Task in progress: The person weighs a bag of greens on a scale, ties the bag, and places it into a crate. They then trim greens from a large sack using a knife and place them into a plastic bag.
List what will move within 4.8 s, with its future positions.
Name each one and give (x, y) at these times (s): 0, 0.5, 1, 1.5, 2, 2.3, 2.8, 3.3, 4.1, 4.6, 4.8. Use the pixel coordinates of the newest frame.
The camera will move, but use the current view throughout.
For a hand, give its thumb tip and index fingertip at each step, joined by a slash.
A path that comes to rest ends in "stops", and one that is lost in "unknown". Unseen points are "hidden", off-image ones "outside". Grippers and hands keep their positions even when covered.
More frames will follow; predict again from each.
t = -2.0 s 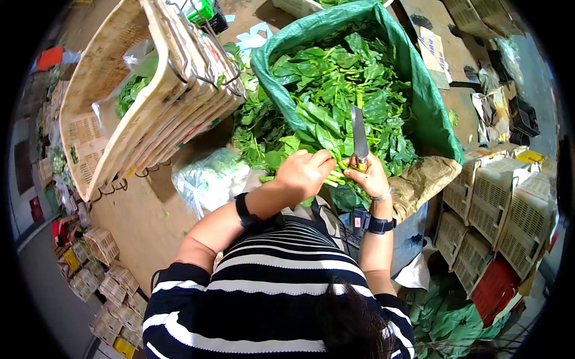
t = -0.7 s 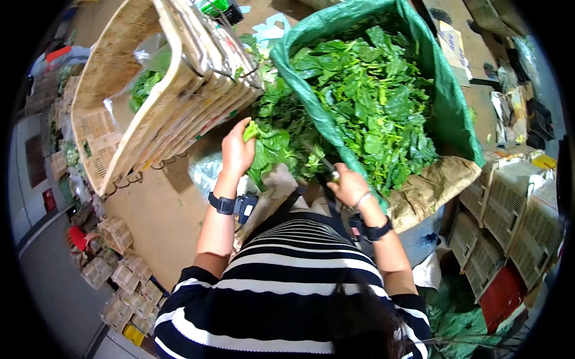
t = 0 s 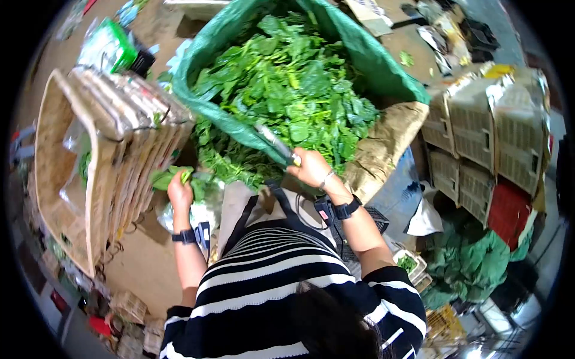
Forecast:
knife with yellow handle: (279, 145) (337, 101) (333, 102) (263, 133) (310, 88) (348, 84) (294, 110) (319, 103) (345, 119) (322, 121) (314, 123)
bunch of leafy greens: (180, 181) (201, 192) (203, 189) (181, 190) (190, 205) (195, 209) (205, 209) (200, 209) (203, 212) (217, 220) (239, 206)
small leafy sprig: hidden hidden (311, 121) (252, 173) hidden hidden hidden hidden hidden hidden hidden
sprig with broad dark leaf: hidden hidden hidden hidden (286, 91) (332, 126) (279, 159) hidden hidden hidden hidden
leafy green sprig: hidden hidden hidden hidden hidden hidden hidden hidden (328, 151) (311, 143) (310, 147)
left hand: (186, 179)/(185, 172) (184, 180)/(184, 174) (188, 177)/(189, 172) (164, 179)/(164, 173) (171, 189)/(172, 184) (177, 186)/(177, 184) (194, 179)/(193, 179) (189, 181)/(189, 185) (197, 190)/(195, 190) (213, 199)/(211, 190) (236, 186)/(236, 174)
right hand: (293, 165)/(297, 157) (320, 113)/(326, 111) (321, 115)/(322, 115) (273, 156)/(280, 147) (315, 103)/(317, 100) (336, 109)/(332, 101) (285, 144)/(286, 133) (306, 122)/(316, 120) (338, 161)/(328, 147) (327, 154)/(308, 154) (322, 159)/(302, 157)

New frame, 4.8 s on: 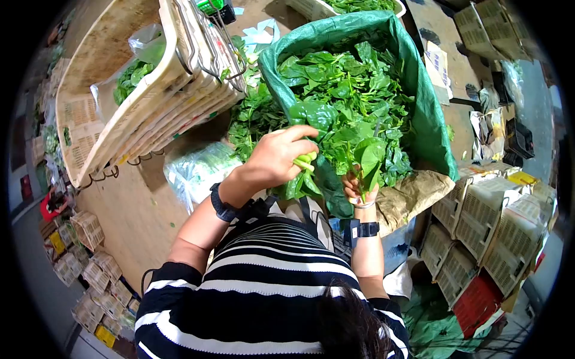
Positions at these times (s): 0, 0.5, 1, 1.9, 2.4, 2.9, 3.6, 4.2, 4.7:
knife with yellow handle: (373, 144) (354, 138) (365, 125) (422, 155) (404, 138) (328, 118) (308, 99) (316, 94) (327, 95)
bunch of leafy greens: (298, 178) (277, 161) (255, 168) (238, 166) (271, 175) (285, 182) (221, 153) (218, 160) (222, 165)
leafy green sprig: (367, 162) (305, 154) hidden hidden hidden hidden hidden hidden hidden
large-leaved green sprig: hidden hidden (370, 120) (361, 160) (350, 174) (313, 176) (268, 150) (298, 129) hidden
left hand: (305, 159)/(312, 149) (269, 149)/(270, 140) (257, 150)/(253, 144) (238, 146)/(233, 140) (273, 154)/(285, 139) (296, 163)/(308, 141) (224, 126)/(232, 121) (225, 132)/(230, 121) (223, 135)/(225, 135)
right hand: (372, 176)/(355, 166) (347, 158)/(348, 161) (363, 134)/(365, 130) (392, 186)/(390, 179) (382, 183)/(377, 175) (324, 165)/(314, 162) (293, 139)/(298, 131) (301, 129)/(299, 117) (309, 130)/(314, 127)

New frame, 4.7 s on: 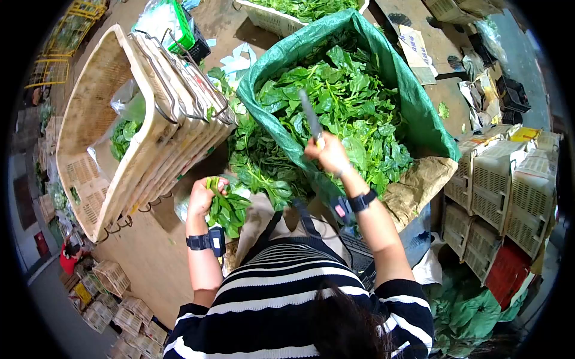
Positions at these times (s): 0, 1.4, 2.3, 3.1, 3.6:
knife with yellow handle: (312, 119) (344, 63) (353, 128) (271, 165) (298, 188)
bunch of leafy greens: (227, 207) (228, 227) (285, 200) (270, 198) (203, 208)
long-stemmed green sprig: hidden (314, 84) (314, 159) (270, 163) hidden
left hand: (222, 179)/(224, 179) (217, 202)/(220, 204) (272, 178)/(281, 169) (263, 189)/(264, 179) (192, 189)/(196, 183)
right hand: (302, 157)/(306, 153) (328, 78)/(336, 80) (328, 143)/(332, 134) (290, 184)/(295, 179) (310, 207)/(318, 200)

